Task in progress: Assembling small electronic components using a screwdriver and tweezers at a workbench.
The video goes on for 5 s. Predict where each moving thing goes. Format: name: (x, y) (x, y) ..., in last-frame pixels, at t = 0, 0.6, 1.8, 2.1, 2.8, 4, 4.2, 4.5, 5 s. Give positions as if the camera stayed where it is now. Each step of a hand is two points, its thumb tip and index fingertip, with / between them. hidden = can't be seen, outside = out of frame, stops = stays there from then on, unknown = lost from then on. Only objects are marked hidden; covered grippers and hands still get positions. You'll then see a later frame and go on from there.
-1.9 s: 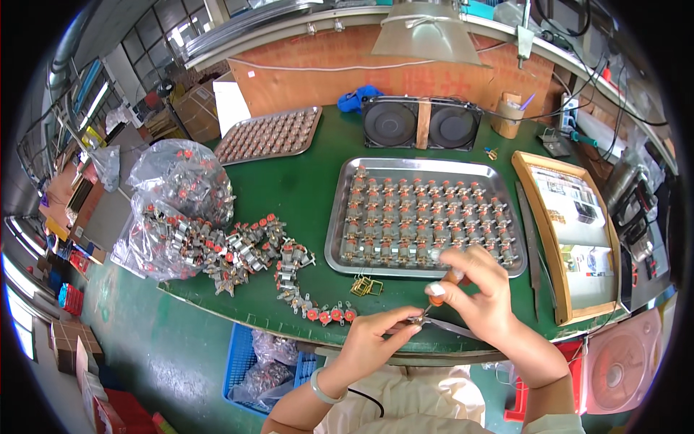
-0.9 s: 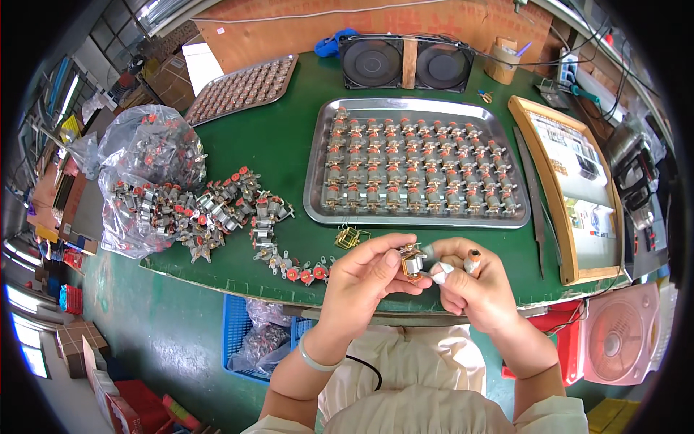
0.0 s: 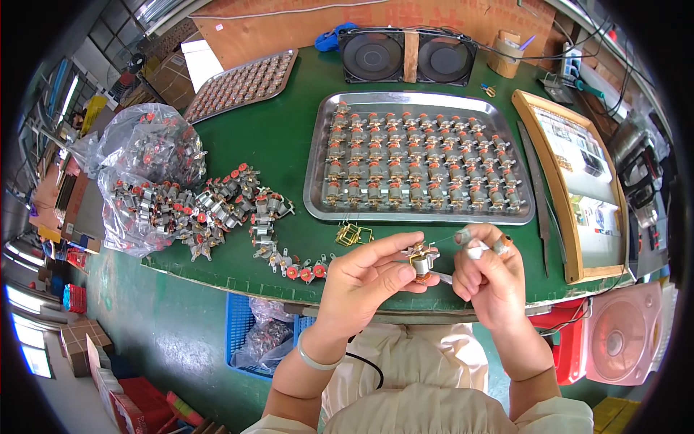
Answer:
orange-handled screwdriver: (500, 247) (494, 290) (450, 285) (477, 257) (471, 260) (465, 279) (466, 277) (471, 270) (480, 255)
metal component with brass frame: (421, 260) (410, 243) (406, 229) (426, 243) (431, 248) (433, 239) (432, 238) (430, 237) (435, 240)
left hand: (409, 267)/(416, 232) (399, 250)/(398, 215) (393, 240)/(387, 204) (401, 243)/(414, 218) (415, 249)/(416, 234) (422, 246)/(413, 237) (421, 248)/(414, 236) (415, 244)/(407, 234) (421, 246)/(416, 235)
right hand: (471, 246)/(462, 238) (500, 265)/(484, 262) (462, 272)/(429, 269) (446, 266)/(440, 236) (438, 272)/(435, 251) (433, 260)/(445, 243) (436, 263)/(444, 243) (438, 266)/(433, 242) (444, 269)/(437, 251)

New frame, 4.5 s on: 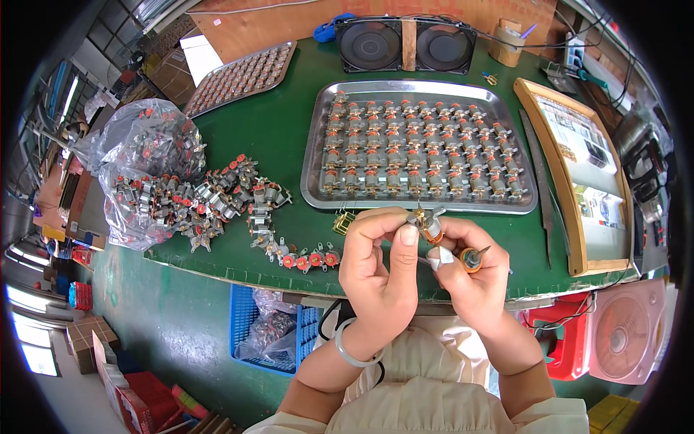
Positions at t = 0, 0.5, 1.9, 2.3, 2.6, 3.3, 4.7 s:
orange-handled screwdriver: (471, 259) (479, 243) (498, 269) (488, 285) (504, 255) hidden (557, 249)
metal component with brass frame: (427, 225) (433, 228) (408, 217) (423, 221) (426, 228) (412, 223) (425, 247)
pointed steel tweezers: hidden hidden (456, 252) (450, 244) (447, 256) (464, 277) (464, 277)
flat-tipped steel tweezers: (561, 215) (561, 215) (561, 215) (561, 215) (561, 215) hidden (537, 234)
left hand: (411, 231)/(403, 221) (417, 234)/(412, 223) (386, 225)/(394, 217) (413, 236)/(410, 225) (422, 253)/(413, 231) (413, 244)/(408, 200) (427, 271)/(390, 205)
right hand: (436, 254)/(430, 230) (442, 259)/(435, 240) (463, 268)/(471, 248) (465, 256)/(465, 238) (461, 268)/(454, 252) (546, 206)/(550, 183) (544, 249)/(552, 237)

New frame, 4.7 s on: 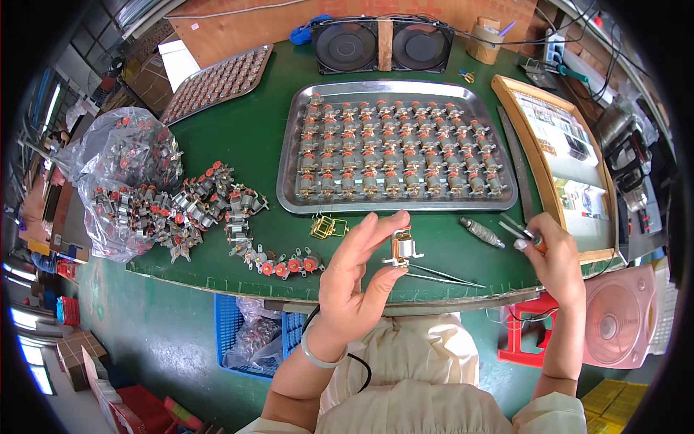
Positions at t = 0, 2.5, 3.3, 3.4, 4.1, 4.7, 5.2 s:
orange-handled screwdriver: (539, 243) (507, 263) (503, 265) (503, 265) (491, 293) (483, 290) (523, 268)
metal component with brass frame: (403, 248) (417, 257) (417, 257) (417, 257) (414, 251) (409, 247) (404, 243)
flat-tipped steel tweezers: (518, 229) (458, 260) (456, 261) (456, 261) (453, 258) (454, 254) (476, 252)
left hand: (407, 272)/(366, 207) (410, 267)/(409, 227) (413, 268)/(404, 224) (412, 268)/(404, 224) (412, 269)/(392, 216) unknown
right hand: (526, 244)/(533, 232) (476, 279)/(456, 260) (470, 281)/(453, 256) (470, 282)/(453, 256) (464, 284)/(460, 250) (463, 279)/(459, 243) (491, 276)/(485, 248)

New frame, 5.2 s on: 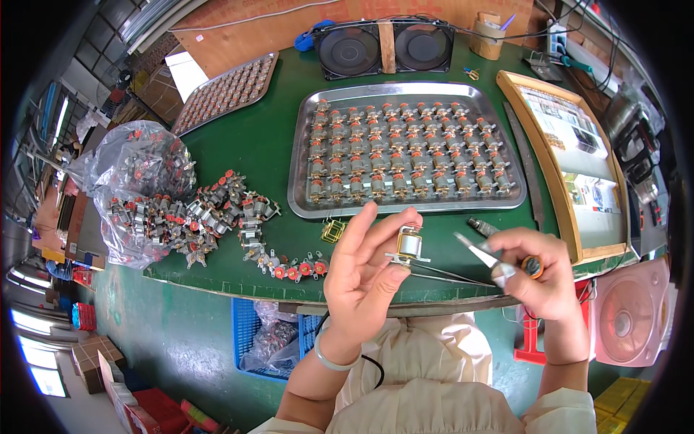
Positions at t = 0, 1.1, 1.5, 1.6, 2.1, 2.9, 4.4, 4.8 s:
orange-handled screwdriver: (531, 267) (462, 216) (501, 106) (500, 105) (497, 111) (472, 267) (495, 238) (475, 272)
metal component with brass frame: (409, 245) (415, 198) (484, 108) (481, 107) (478, 112) (398, 245) (419, 258) (398, 249)
flat-tipped steel tweezers: (480, 253) (440, 225) hidden hidden hidden hidden (458, 259) (455, 271)
left hand: (408, 270)/(371, 204) (400, 249)/(345, 192) (361, 277)/(338, 224) (350, 275)/(333, 229) (343, 269)/(332, 229) (418, 272)/(372, 201) (424, 285)/(370, 193) (411, 274)/(344, 193)
right hand: (499, 275)/(493, 248) (462, 207)/(450, 187) (504, 109)/(494, 100) (501, 109)/(491, 102) (498, 114)/(489, 107) (450, 278)/(443, 241) (466, 257)/(443, 255) (465, 274)/(456, 252)

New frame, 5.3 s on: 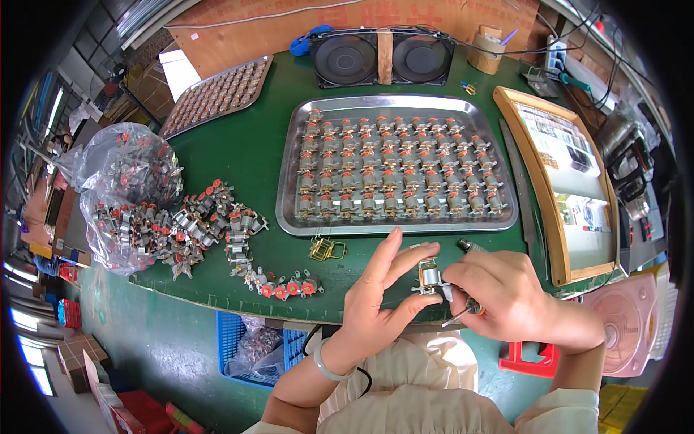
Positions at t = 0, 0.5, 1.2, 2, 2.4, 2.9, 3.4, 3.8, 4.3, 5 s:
orange-handled screwdriver: (473, 306) (494, 127) (496, 122) (520, 249) (519, 294) hidden hidden hidden hidden hidden
metal component with brass frame: (429, 277) (475, 120) (472, 126) stops
left hand: (437, 299)/(394, 223) (422, 308)/(341, 213) (303, 307)/(295, 284) (262, 340)/(251, 332) outside outside outside stops
right hand: (457, 299)/(455, 278) (496, 130)/(487, 123) (496, 126)/(488, 118) (521, 250)/(524, 242) (507, 311)/(512, 300) (508, 307)/(499, 301) (507, 304)/(499, 301) stops

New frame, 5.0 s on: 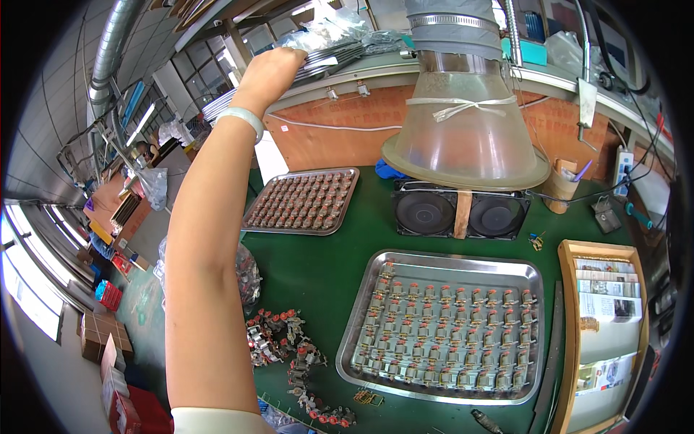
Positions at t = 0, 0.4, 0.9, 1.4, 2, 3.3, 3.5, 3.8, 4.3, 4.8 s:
orange-handled screwdriver: hidden hidden hidden outside outside outside (394, 432) (368, 423) (374, 433) outside
metal component with red cap: (347, 418) (347, 418) (347, 418) (347, 418) hidden hidden (350, 413) (354, 413) (360, 429) (341, 426)
left hand: (296, 63)/(300, 60) (294, 64)/(300, 61) (292, 66)/(298, 61) (262, 57)/(263, 52) outside/(341, 425) outside/(352, 425) (355, 431)/(351, 417) (340, 421)/(343, 406) outside/(349, 424) outside/(341, 419)
right hand: outside outside outside outside outside outside/(363, 431) (379, 430)/(378, 421) (360, 426)/(363, 409) outside/(362, 429) outside/(354, 429)

